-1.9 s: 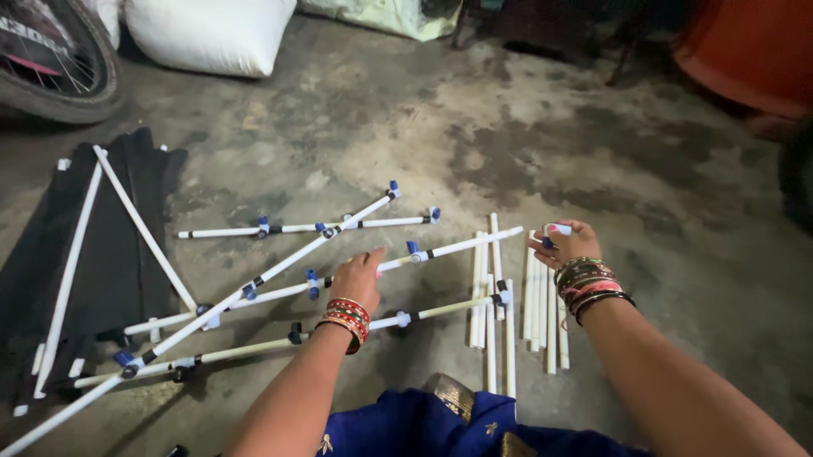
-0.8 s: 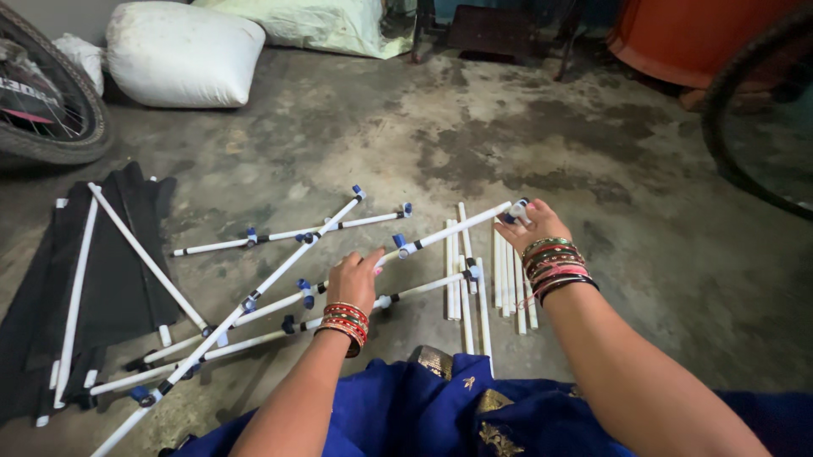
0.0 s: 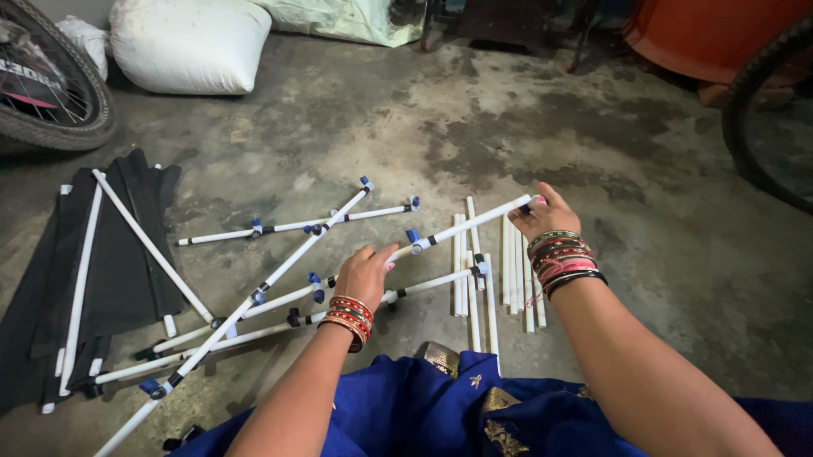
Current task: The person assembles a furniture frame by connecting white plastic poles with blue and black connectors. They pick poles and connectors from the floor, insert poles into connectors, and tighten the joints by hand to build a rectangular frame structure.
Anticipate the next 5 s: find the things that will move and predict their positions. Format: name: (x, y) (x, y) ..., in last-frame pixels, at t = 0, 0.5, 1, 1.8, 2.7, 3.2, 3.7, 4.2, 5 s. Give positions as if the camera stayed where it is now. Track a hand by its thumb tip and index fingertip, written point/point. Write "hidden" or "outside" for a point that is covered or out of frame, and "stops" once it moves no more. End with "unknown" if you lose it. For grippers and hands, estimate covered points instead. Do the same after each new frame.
long white pole with blue connectors: (343, 277) (343, 276) (336, 275) (333, 281) (334, 282) (331, 282) (331, 286) (333, 286) (324, 289)
left hand: (387, 265)/(395, 245) (387, 265)/(394, 245) (379, 263)/(387, 243) (378, 268)/(388, 249) (378, 270)/(390, 250) (378, 270)/(386, 251) (379, 275)/(386, 260) (388, 271)/(394, 254) (422, 253)/(418, 251)
right hand: (541, 202)/(541, 182) (535, 205)/(533, 181) (520, 216)/(529, 182) (535, 208)/(532, 196) (551, 214)/(545, 214) (534, 217)/(533, 193) (532, 217)/(530, 217) (526, 222)/(515, 222) (518, 210)/(513, 206)

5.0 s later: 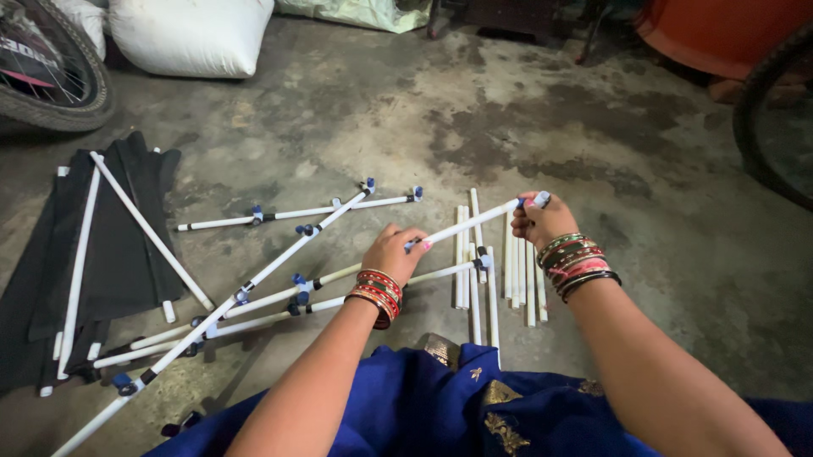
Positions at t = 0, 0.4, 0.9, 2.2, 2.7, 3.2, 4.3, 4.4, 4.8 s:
blue, white and black corner connector: (535, 202) (518, 208) (515, 212) (513, 214) (519, 218) (518, 222) (477, 231) (472, 241) (472, 239)
long white pole with blue connectors: (328, 278) (321, 282) (321, 281) (320, 282) (321, 281) (318, 284) (290, 274) (290, 276) (286, 296)
left hand: (427, 244)/(423, 242) (424, 250)/(422, 249) (421, 249)/(417, 247) (420, 251)/(416, 247) (423, 252)/(420, 248) (419, 262)/(421, 251) (389, 271)/(383, 243) (379, 271)/(374, 245) (360, 291)/(354, 266)
right hand: (525, 203)/(520, 199) (512, 211)/(507, 211) (530, 212)/(514, 193) (522, 200)/(516, 210) (528, 188)/(522, 216) (520, 202)/(515, 204) (482, 265)/(483, 256) (474, 267)/(480, 253) (483, 267)/(480, 256)

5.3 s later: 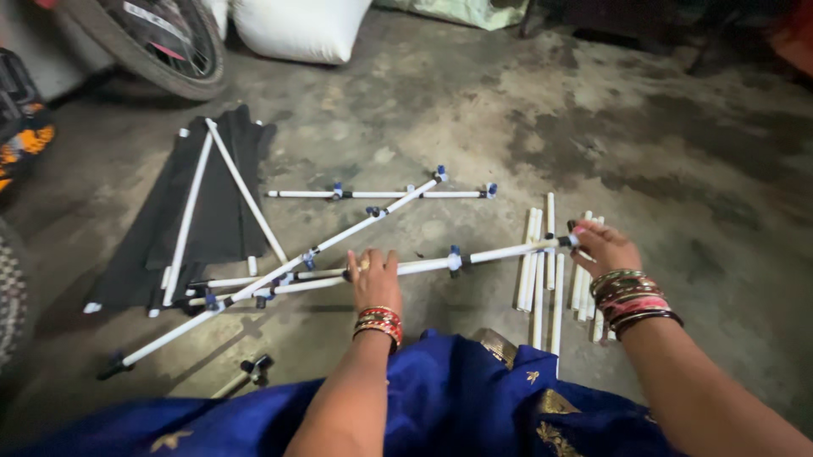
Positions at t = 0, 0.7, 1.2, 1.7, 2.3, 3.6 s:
long white pole with black and blue connectors: (379, 272) (393, 269) (390, 263) (397, 265) (406, 239) (416, 229)
long white pole with blue connectors: (306, 256) (306, 256) (298, 256) (294, 261) (284, 224) (356, 193)
left hand: (390, 266)/(393, 253) (412, 266)/(412, 246) (321, 270)/(323, 260) (300, 262)/(302, 256) (287, 223)/(294, 220) (401, 183)/(401, 170)
right hand: (584, 234)/(582, 224) (547, 211)/(538, 211) (520, 230)/(510, 230) (521, 235)/(512, 234) (533, 219)/(523, 221) (551, 242)/(545, 238)

